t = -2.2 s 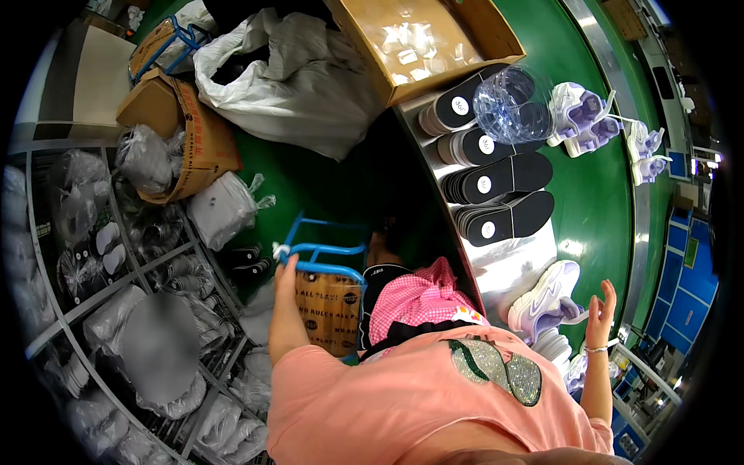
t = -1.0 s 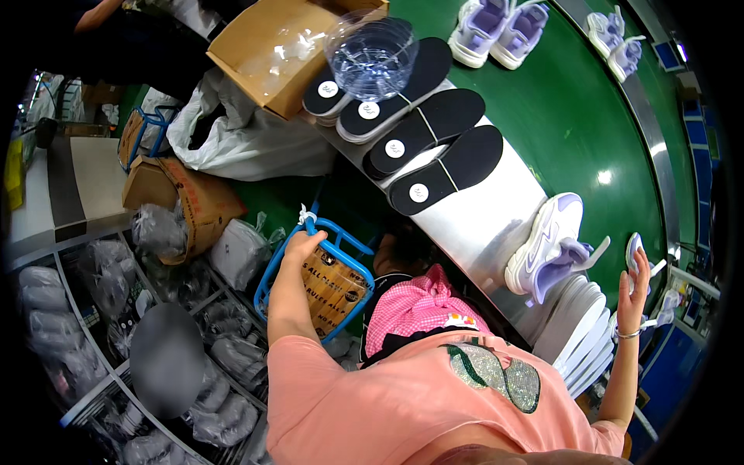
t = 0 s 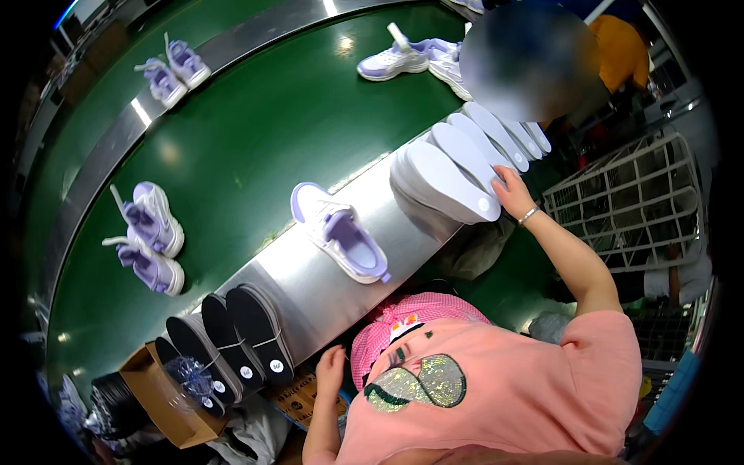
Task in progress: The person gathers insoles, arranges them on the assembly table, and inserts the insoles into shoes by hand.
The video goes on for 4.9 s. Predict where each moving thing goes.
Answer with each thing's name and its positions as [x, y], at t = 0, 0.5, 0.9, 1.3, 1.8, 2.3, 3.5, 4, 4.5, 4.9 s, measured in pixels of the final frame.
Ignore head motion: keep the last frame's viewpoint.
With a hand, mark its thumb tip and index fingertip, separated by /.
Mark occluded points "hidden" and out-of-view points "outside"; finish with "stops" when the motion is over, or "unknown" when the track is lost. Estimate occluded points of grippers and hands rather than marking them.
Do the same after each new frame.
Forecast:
stack of white insoles: [442, 184] [444, 187] [439, 178] [444, 184] [447, 396] [415, 447] outside hidden hidden hidden
stack of white insoles: [468, 160] [452, 173] [443, 187] [448, 182] [436, 324] [406, 386] outside hidden hidden hidden
left hand: [340, 353]/[339, 349] [428, 202]/[419, 211] [421, 193]/[422, 199] [428, 209]/[416, 203] [428, 401]/[410, 367] [413, 437]/[406, 410] outside unknown
right hand: [494, 182]/[496, 168] [470, 196]/[469, 175] [461, 201]/[455, 193] [475, 196]/[450, 188] [482, 357]/[435, 298] [458, 399]/[418, 351] outside unknown

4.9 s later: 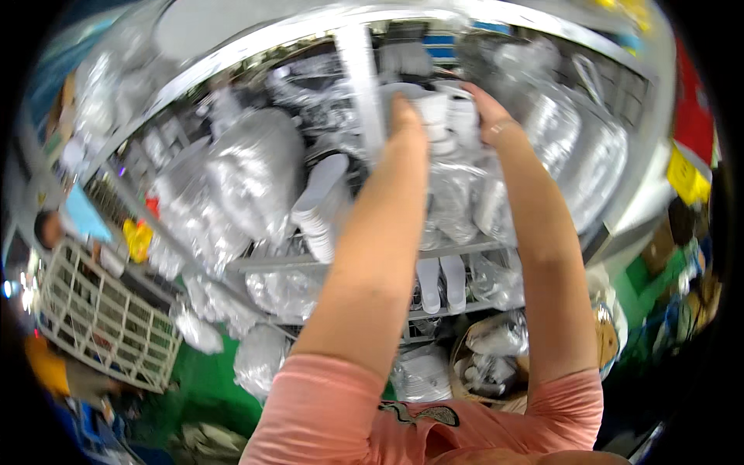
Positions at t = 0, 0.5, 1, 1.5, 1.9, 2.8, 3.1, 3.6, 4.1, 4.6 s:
stack of white insoles: [425, 116] [412, 131] [412, 131] hidden hidden hidden hidden hidden hidden hidden
stack of white insoles: [322, 203] [322, 203] [322, 203] [321, 178] [316, 191] [329, 299] [355, 390] outside outside outside
stack of white insoles: [180, 180] [180, 180] [180, 180] [180, 180] [180, 180] [120, 188] [255, 312] outside hidden outside
left hand: [401, 93]/[428, 93] [457, 238]/[440, 178] [299, 211]/[325, 219] [340, 192]/[349, 195] [172, 170]/[145, 150] [120, 232]/[89, 220] [184, 322]/[135, 286] outside unknown
right hand: [464, 83]/[449, 93] [501, 224]/[498, 184] [359, 181]/[378, 201] [336, 180]/[340, 185] [358, 193]/[348, 189] [356, 341]/[346, 320] [358, 417]/[361, 389] outside outside outside

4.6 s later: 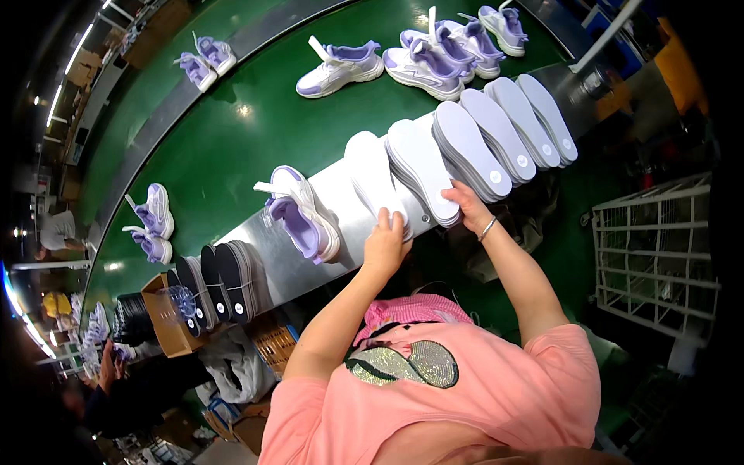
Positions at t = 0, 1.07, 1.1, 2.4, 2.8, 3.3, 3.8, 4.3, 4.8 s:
white and purple sneaker: [301, 215] [314, 202] [314, 202] [329, 201] [328, 202] [326, 201] [327, 206] [307, 219] [281, 222]
single white insole: hidden [408, 159] [411, 157] [340, 208] [340, 190] [334, 204] [329, 218] [324, 233] [318, 235]
left hand: [403, 242]/[398, 216] [328, 216]/[301, 202] [326, 213]/[299, 198] [319, 178]/[312, 178] [318, 182]/[312, 181] [316, 180]/[310, 182] [323, 215]/[326, 200] [298, 204]/[293, 196] [280, 206]/[254, 191]
right hand: [444, 192]/[434, 184] [420, 189]/[418, 151] [419, 186]/[418, 150] [355, 233]/[355, 212] [343, 214]/[347, 213] [359, 212]/[357, 209] [348, 251]/[355, 238] [330, 258]/[330, 249] [445, 179]/[449, 157]

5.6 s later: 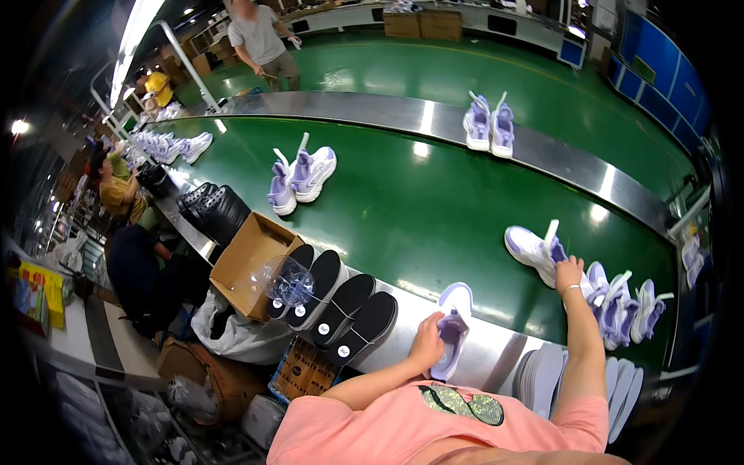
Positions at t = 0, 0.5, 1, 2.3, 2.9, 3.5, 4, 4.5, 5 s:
white and purple sneaker: [450, 330] [439, 314] stops
white and purple sneaker: [537, 253] [496, 323] [490, 345] [485, 342] [485, 344] [484, 346] [485, 343] [475, 350] [491, 347]
single white insole: [448, 352] [434, 334] stops
single white insole: hidden hidden [575, 375] [489, 350] [489, 355] [490, 360] hidden hidden hidden
left hand: [436, 338]/[440, 315] [494, 347]/[495, 309] [499, 319]/[494, 313] [494, 327]/[492, 323] [494, 329]/[494, 324] [492, 328]/[492, 323] [497, 329]/[497, 324] [483, 354]/[486, 349] [369, 293]/[360, 279]
right hand: [560, 275]/[559, 269] [478, 372]/[484, 364] [559, 391]/[574, 390] [485, 367]/[490, 369] [483, 363]/[487, 362] [491, 393]/[492, 388] [495, 340]/[491, 346] [507, 369]/[502, 366] [497, 379]/[502, 368]

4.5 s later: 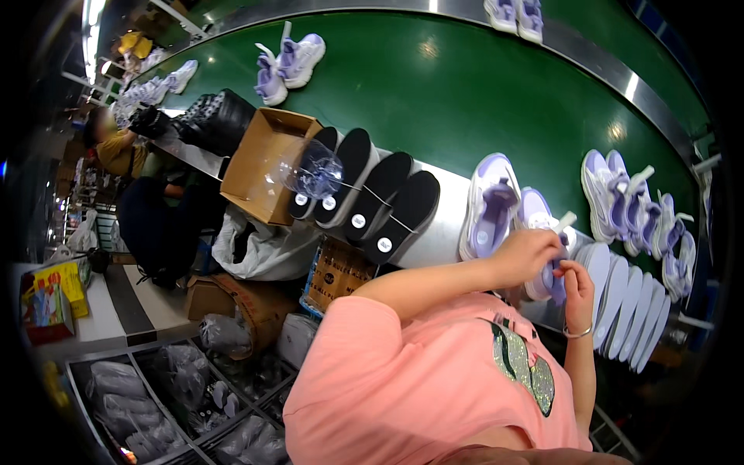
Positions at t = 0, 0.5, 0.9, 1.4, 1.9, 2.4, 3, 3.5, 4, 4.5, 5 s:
white and purple sneaker: [489, 207] [489, 207] [498, 188] [458, 84] [441, 85] stops
white and purple sneaker: [542, 246] [543, 248] [526, 227] [501, 104] [480, 107] stops
white and purple sneaker: [601, 195] [601, 195] [601, 195] [601, 195] [584, 154] [530, 221] [530, 226] [526, 228] [530, 227] [526, 230] [522, 225]
white and purple sneaker: [623, 195] [623, 195] [623, 195] [623, 195] [618, 165] [577, 238] stops
single white insole: hidden hidden [505, 252] [479, 109] [475, 117] [475, 117] [475, 117] hidden hidden hidden hidden
single white insole: hidden hidden hidden hidden hidden [601, 290] [601, 279] [536, 248] [542, 253] hidden hidden
left hand: [553, 251]/[554, 246] [424, 173]/[411, 157] [503, 227]/[515, 191] [489, 140]/[486, 111] [494, 218]/[490, 199] [522, 218]/[525, 199] [535, 206]/[530, 206] [537, 226]/[533, 213] [531, 228]/[533, 207] [540, 238]/[536, 216] [536, 231]/[535, 210]
right hand: [568, 273]/[562, 269] [549, 285]/[552, 273] [515, 284]/[520, 270] [598, 238]/[606, 221] [589, 192]/[597, 191] [534, 287]/[549, 266] [589, 295]/[600, 292] [530, 273]/[532, 271] [542, 286]/[547, 278] [527, 255]/[525, 247] [526, 260]/[519, 242]

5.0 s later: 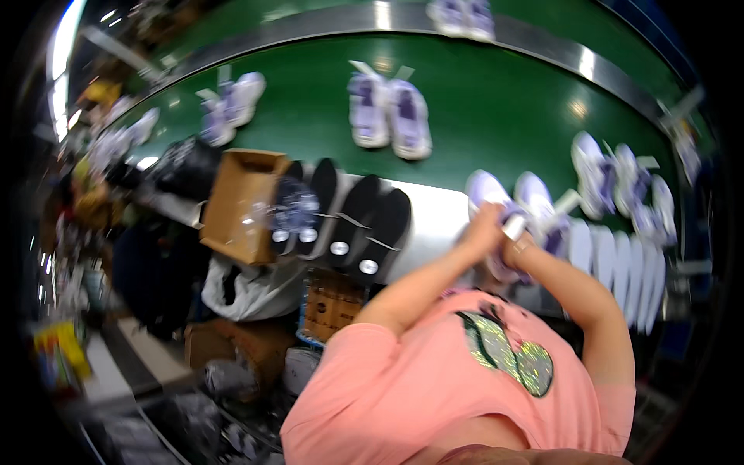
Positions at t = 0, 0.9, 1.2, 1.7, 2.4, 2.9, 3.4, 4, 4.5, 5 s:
white and purple sneaker: [493, 223] [474, 238] [441, 225] [447, 216] stops
white and purple sneaker: [541, 214] [542, 227] [532, 229] [540, 235] [533, 239] [536, 240] [539, 242] [542, 245] stops
single white insole: hidden hidden [451, 255] [459, 240] stops
single white insole: hidden hidden [604, 273] [605, 265] [546, 255] [545, 253] [548, 257] [551, 263] stops
left hand: [507, 226]/[502, 206] [473, 242]/[480, 225] [455, 222]/[461, 201] [551, 240]/[552, 213] [543, 225]/[532, 216] [545, 229]/[536, 217] unknown
right hand: [504, 255]/[493, 239] [551, 251]/[553, 243] [527, 283]/[534, 276] [596, 284]/[607, 283] [542, 272]/[547, 270] [540, 270]/[541, 271] [538, 273]/[536, 266] [545, 294]/[543, 290] [543, 300]/[545, 291] [548, 277]/[547, 273]

